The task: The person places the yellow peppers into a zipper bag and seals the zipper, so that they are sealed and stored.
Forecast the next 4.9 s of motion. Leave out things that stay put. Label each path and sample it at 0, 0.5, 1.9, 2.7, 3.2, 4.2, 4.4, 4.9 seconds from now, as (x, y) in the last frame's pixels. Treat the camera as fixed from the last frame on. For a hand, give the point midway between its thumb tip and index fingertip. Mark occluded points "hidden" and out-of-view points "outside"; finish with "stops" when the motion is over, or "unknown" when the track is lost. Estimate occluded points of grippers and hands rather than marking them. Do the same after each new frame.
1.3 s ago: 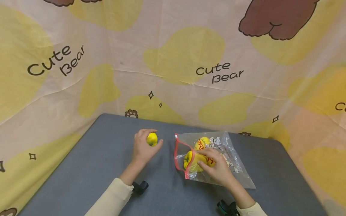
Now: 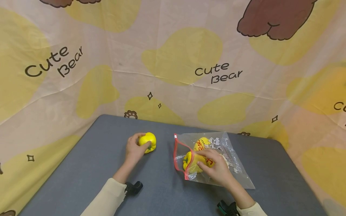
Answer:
yellow bell pepper: (148, 143) (153, 150) (171, 159) (179, 158) (181, 154) (187, 152) (187, 151) (189, 151)
yellow bell pepper: (193, 162) (193, 162) (193, 162) (199, 163) (200, 164) (203, 164) stops
yellow bell pepper: hidden hidden hidden (225, 166) (226, 167) (230, 169) stops
left hand: (145, 139) (150, 145) (166, 152) (174, 152) (174, 151) (179, 149) (180, 148) (182, 148)

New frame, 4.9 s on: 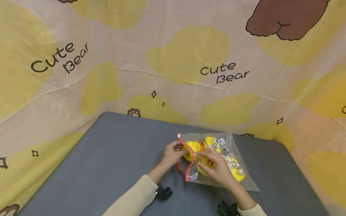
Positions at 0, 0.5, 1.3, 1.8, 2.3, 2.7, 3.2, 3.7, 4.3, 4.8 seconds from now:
left hand: (185, 147) (185, 148) (180, 148) (174, 144) (175, 137) (176, 136) (177, 137) (179, 135) (179, 135) (180, 132)
right hand: (195, 160) (195, 160) (194, 159) (195, 155) (188, 131) (182, 131) (180, 134) (181, 134) (181, 133) (182, 129)

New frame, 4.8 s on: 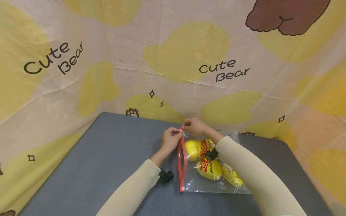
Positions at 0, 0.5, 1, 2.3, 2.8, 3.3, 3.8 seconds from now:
clear zipper bag with red seal: (212, 161) (213, 160) (212, 160) (212, 157) (212, 156) (213, 155) (214, 154)
left hand: (180, 132) (182, 136) (182, 141) (183, 141) (184, 148) (183, 163) (181, 180)
right hand: (181, 129) (185, 126) (184, 125) (183, 121) (184, 120) (187, 117) (188, 117)

